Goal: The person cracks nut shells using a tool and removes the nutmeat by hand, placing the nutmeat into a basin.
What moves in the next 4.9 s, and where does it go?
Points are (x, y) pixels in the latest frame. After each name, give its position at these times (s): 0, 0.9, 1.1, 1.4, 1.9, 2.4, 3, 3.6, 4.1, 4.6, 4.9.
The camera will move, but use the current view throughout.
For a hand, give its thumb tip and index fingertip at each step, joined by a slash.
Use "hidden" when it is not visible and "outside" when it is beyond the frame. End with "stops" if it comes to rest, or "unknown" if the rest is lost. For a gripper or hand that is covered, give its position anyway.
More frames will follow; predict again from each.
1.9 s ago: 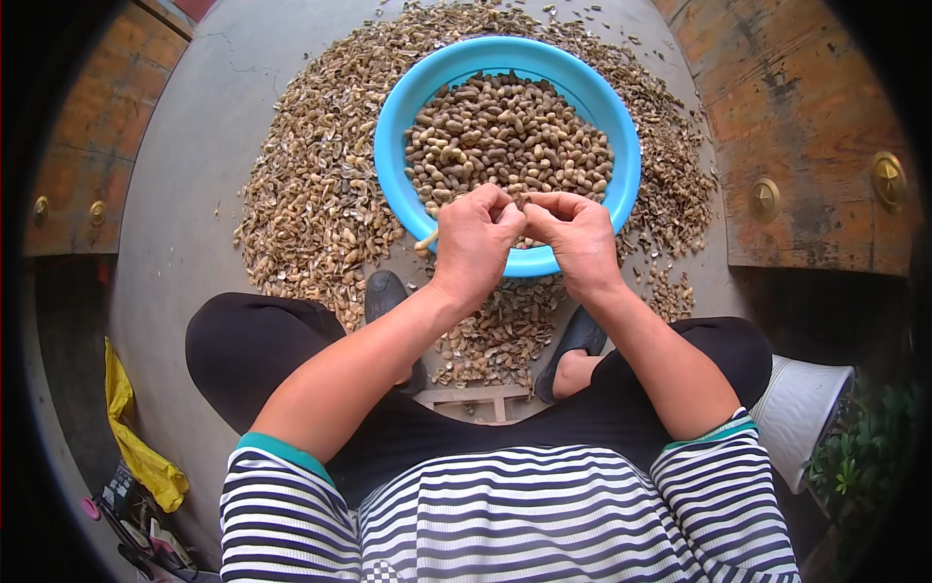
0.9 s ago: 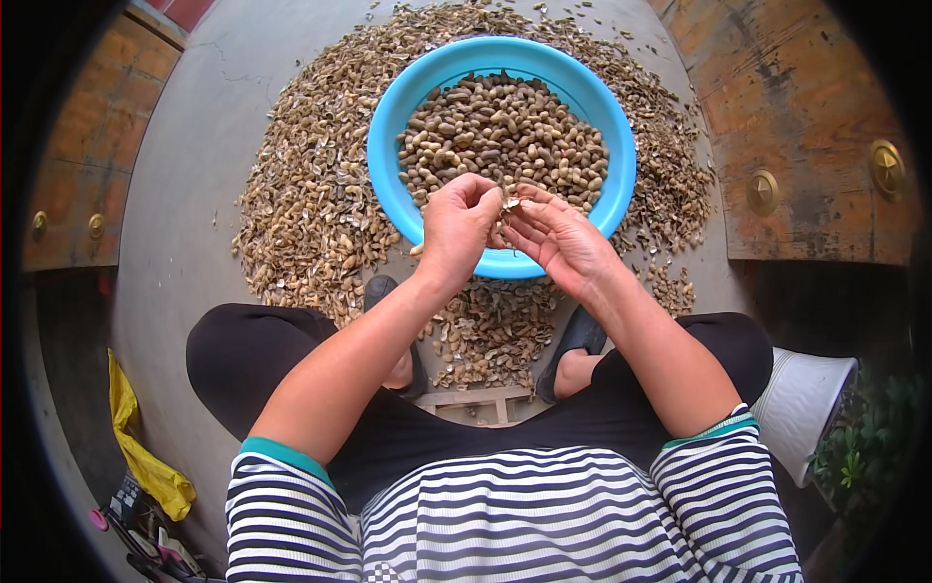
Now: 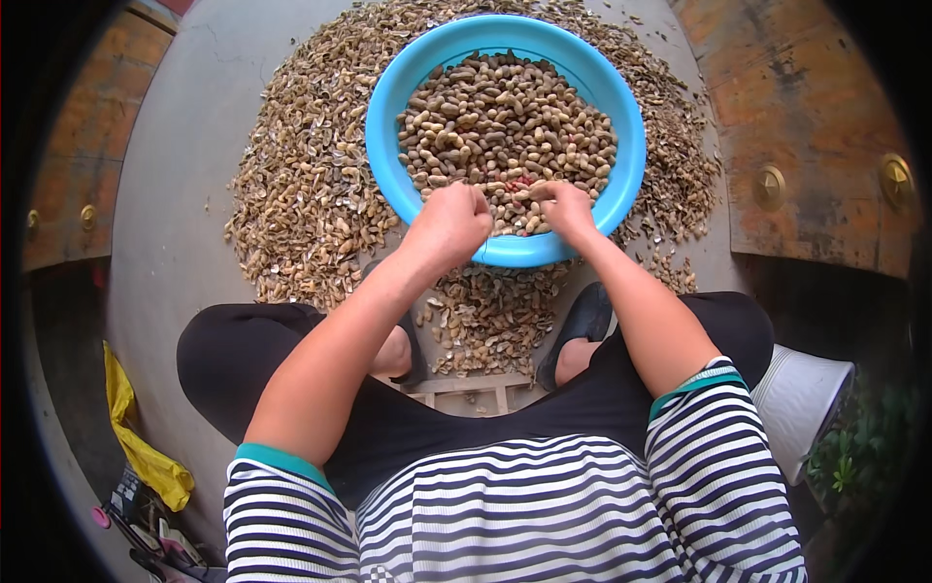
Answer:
peanut pod: hidden (503, 193) (511, 188) (516, 191) (522, 196) (522, 197) (521, 196) (524, 197) (522, 195) (533, 173) (541, 180)
left hand: (483, 220)/(488, 225) (500, 206)/(493, 201) (511, 202)/(510, 204) (518, 202)/(511, 205) (519, 207)/(514, 217) (522, 205)/(520, 212) (524, 206)/(516, 215) (527, 205)/(518, 220) (521, 200)/(518, 206) (529, 181)/(528, 180) (541, 190)/(539, 188)
right hand: (551, 203)/(539, 191) (512, 194)/(503, 184) (524, 192)/(512, 183) (527, 198)/(517, 190) (530, 196)/(522, 192) (533, 198)/(524, 193) (537, 197)/(521, 196) (541, 198)/(525, 195) (536, 198)/(521, 190) (542, 189)/(516, 173) (553, 192)/(522, 184)

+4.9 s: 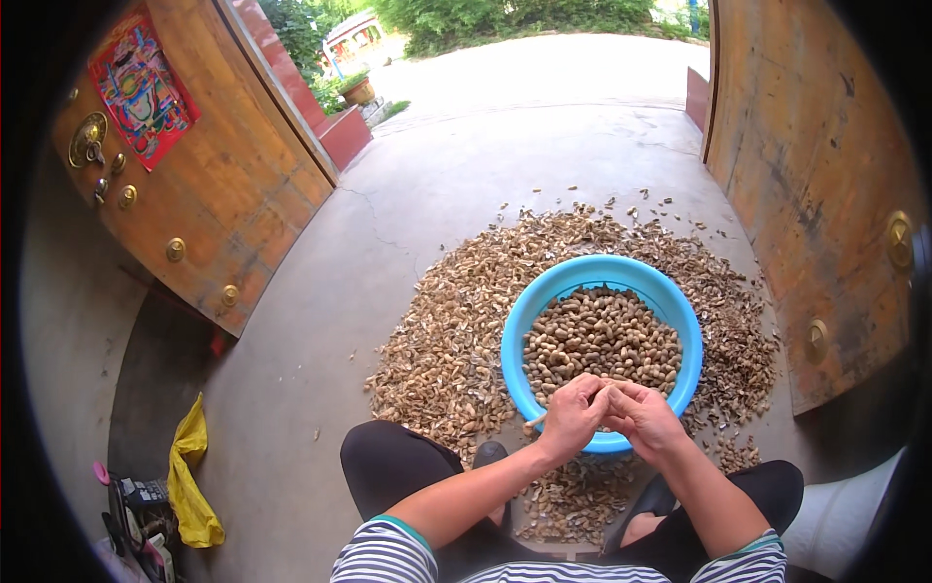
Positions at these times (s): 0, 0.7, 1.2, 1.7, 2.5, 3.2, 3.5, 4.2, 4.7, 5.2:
pliers with tan handles: (534, 421) (534, 421) (534, 421) (534, 421) (534, 421) (573, 409) (573, 408) (560, 342) (603, 391) (603, 392)
peanut pod: hidden hidden hidden hidden hidden hidden (627, 387) (640, 358) (643, 363) (645, 365)
left hand: (608, 390)/(608, 389) (615, 392)/(615, 389) (605, 375)/(611, 389) (591, 351)/(598, 357) (576, 463)/(572, 452) (561, 434)/(562, 428) (566, 420)/(561, 420) (582, 390)/(583, 370) (572, 431)/(600, 397) (566, 424)/(596, 397)
right hand: (614, 390)/(597, 387) (623, 379)/(609, 386) (617, 389)/(609, 387) (622, 386)/(614, 383) (619, 424)/(620, 423) (631, 408)/(629, 400) (627, 387)/(625, 388) (643, 360)/(644, 351) (642, 369)/(650, 363) (641, 375)/(639, 367)

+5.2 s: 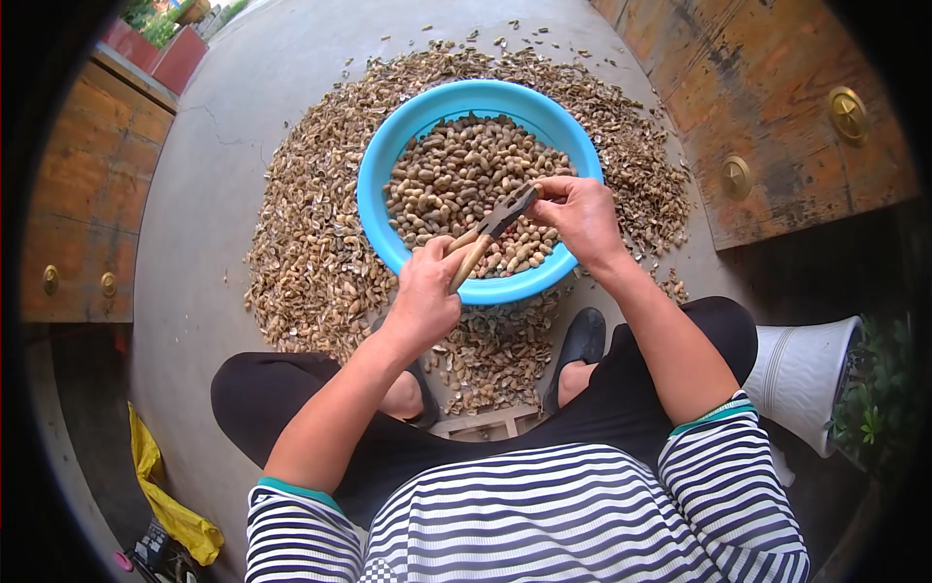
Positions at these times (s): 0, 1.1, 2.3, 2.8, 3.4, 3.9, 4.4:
pliers with tan handles: (486, 233) (487, 255) (408, 284) stops
peanut pod: (534, 192) (533, 218) (490, 236) (487, 237) (497, 239) (490, 244) (502, 236)
left hand: (450, 281)/(479, 241) (457, 298)/(484, 267) (490, 238)/(494, 242) (486, 228)/(490, 231) (494, 241)/(498, 248) (486, 239)/(498, 246) (505, 236)/(510, 246)
right hand: (532, 205)/(527, 196) (537, 225)/(532, 220) (493, 250)/(490, 240) (496, 240)/(483, 234) (502, 235)/(490, 241) (497, 231)/(486, 240) (508, 228)/(495, 234)

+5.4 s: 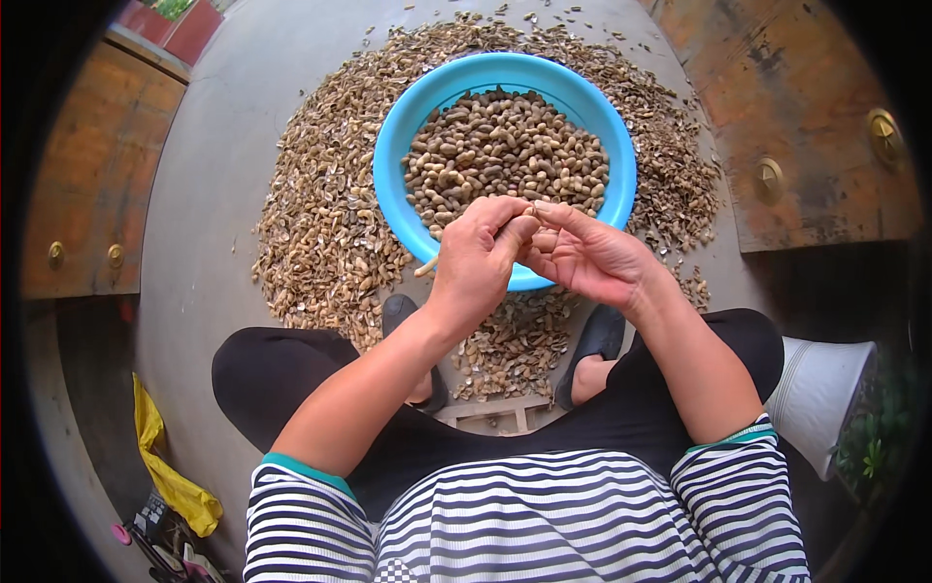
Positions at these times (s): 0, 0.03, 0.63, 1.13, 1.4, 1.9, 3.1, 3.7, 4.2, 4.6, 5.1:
peanut pod: (532, 213) (531, 212) (528, 216) (525, 217) (523, 216) hidden hidden hidden (519, 210) (515, 216) (538, 185)

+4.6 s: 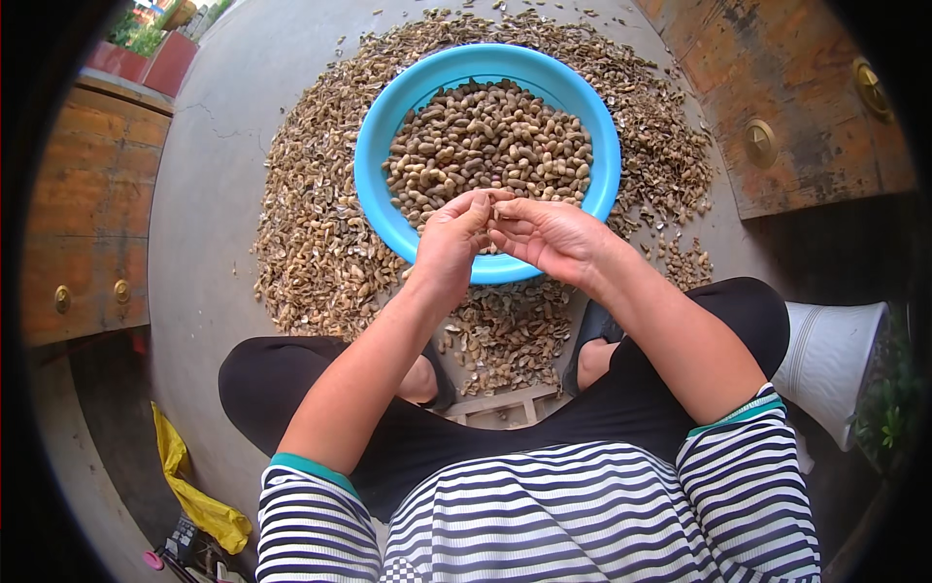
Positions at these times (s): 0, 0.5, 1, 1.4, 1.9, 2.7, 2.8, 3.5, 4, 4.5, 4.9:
pliers with tan handles: (408, 273) (408, 273) (408, 273) (408, 273) (408, 273) (408, 273) (408, 273) (408, 273) (408, 273) (427, 261) (441, 253)
peanut pod: (492, 208) (512, 174) (518, 156) (506, 170) (507, 188) (497, 195) (498, 195) (490, 202) (508, 206) (507, 291) hidden
left hand: (486, 194)/(505, 196) (476, 202)/(487, 191) (476, 203)/(486, 189) (479, 190)/(486, 166) (493, 202)/(491, 166) (495, 203)/(497, 195) (495, 205)/(495, 200) (481, 197)/(490, 217) (445, 170)/(451, 178) (469, 245)/(461, 244) (470, 274)/(460, 268)
right hand: (502, 204)/(492, 202) (516, 183)/(519, 167) (522, 160)/(516, 151) (529, 167)/(507, 170) (530, 178)/(501, 177) (514, 190)/(492, 202) (515, 191)/(493, 204) (503, 196)/(486, 205) (513, 197)/(504, 202) (514, 287)/(506, 282) (556, 222)/(541, 211)

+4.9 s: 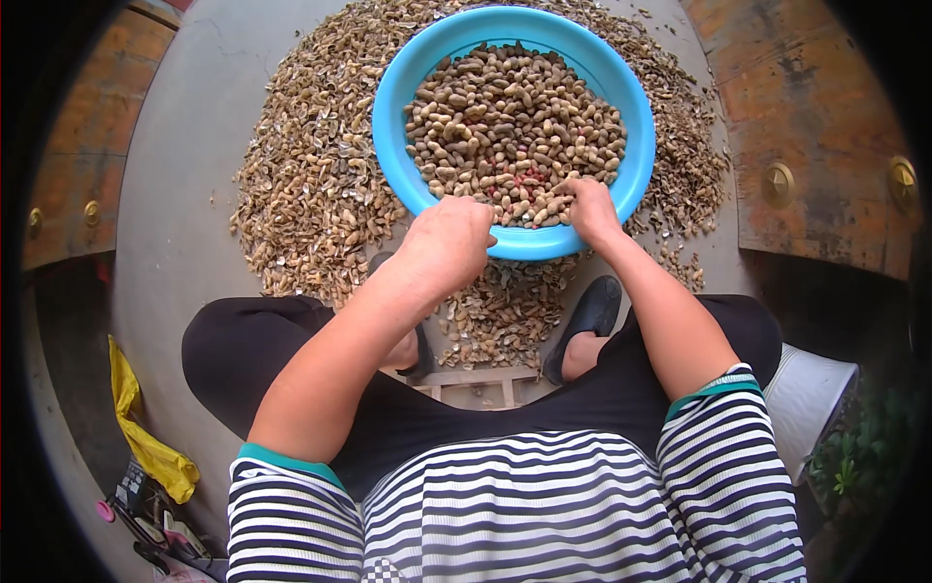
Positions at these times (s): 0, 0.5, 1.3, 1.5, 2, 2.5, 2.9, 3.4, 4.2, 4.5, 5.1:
pliers with tan handles: (456, 215) (467, 208) (531, 166) (541, 169) (539, 171) (538, 180) (491, 188) (489, 200) (480, 212) hidden hidden
peanut pod: hidden hidden (603, 142) (600, 137) (597, 137) (593, 138) (578, 138) (575, 147) (574, 150) (557, 159) (554, 157)
left hand: (487, 245)/(475, 237) (462, 230)/(458, 218) (500, 229)/(521, 176) (494, 230)/(525, 173) (477, 217)/(515, 170) (492, 231)/(520, 188) (456, 225)/(470, 205) (457, 234)/(472, 215) (465, 229)/(458, 219) (543, 161)/(544, 151) (555, 160)/(558, 157)
right hand: (573, 207)/(559, 193) (546, 184)/(544, 183) (619, 142)/(597, 137) (616, 140)/(598, 136) (615, 142)/(596, 138) (613, 143)/(602, 143) (605, 145)/(591, 131) (591, 162)/(582, 128) (591, 155)/(573, 127) (576, 166)/(559, 134) (567, 175)/(551, 149)

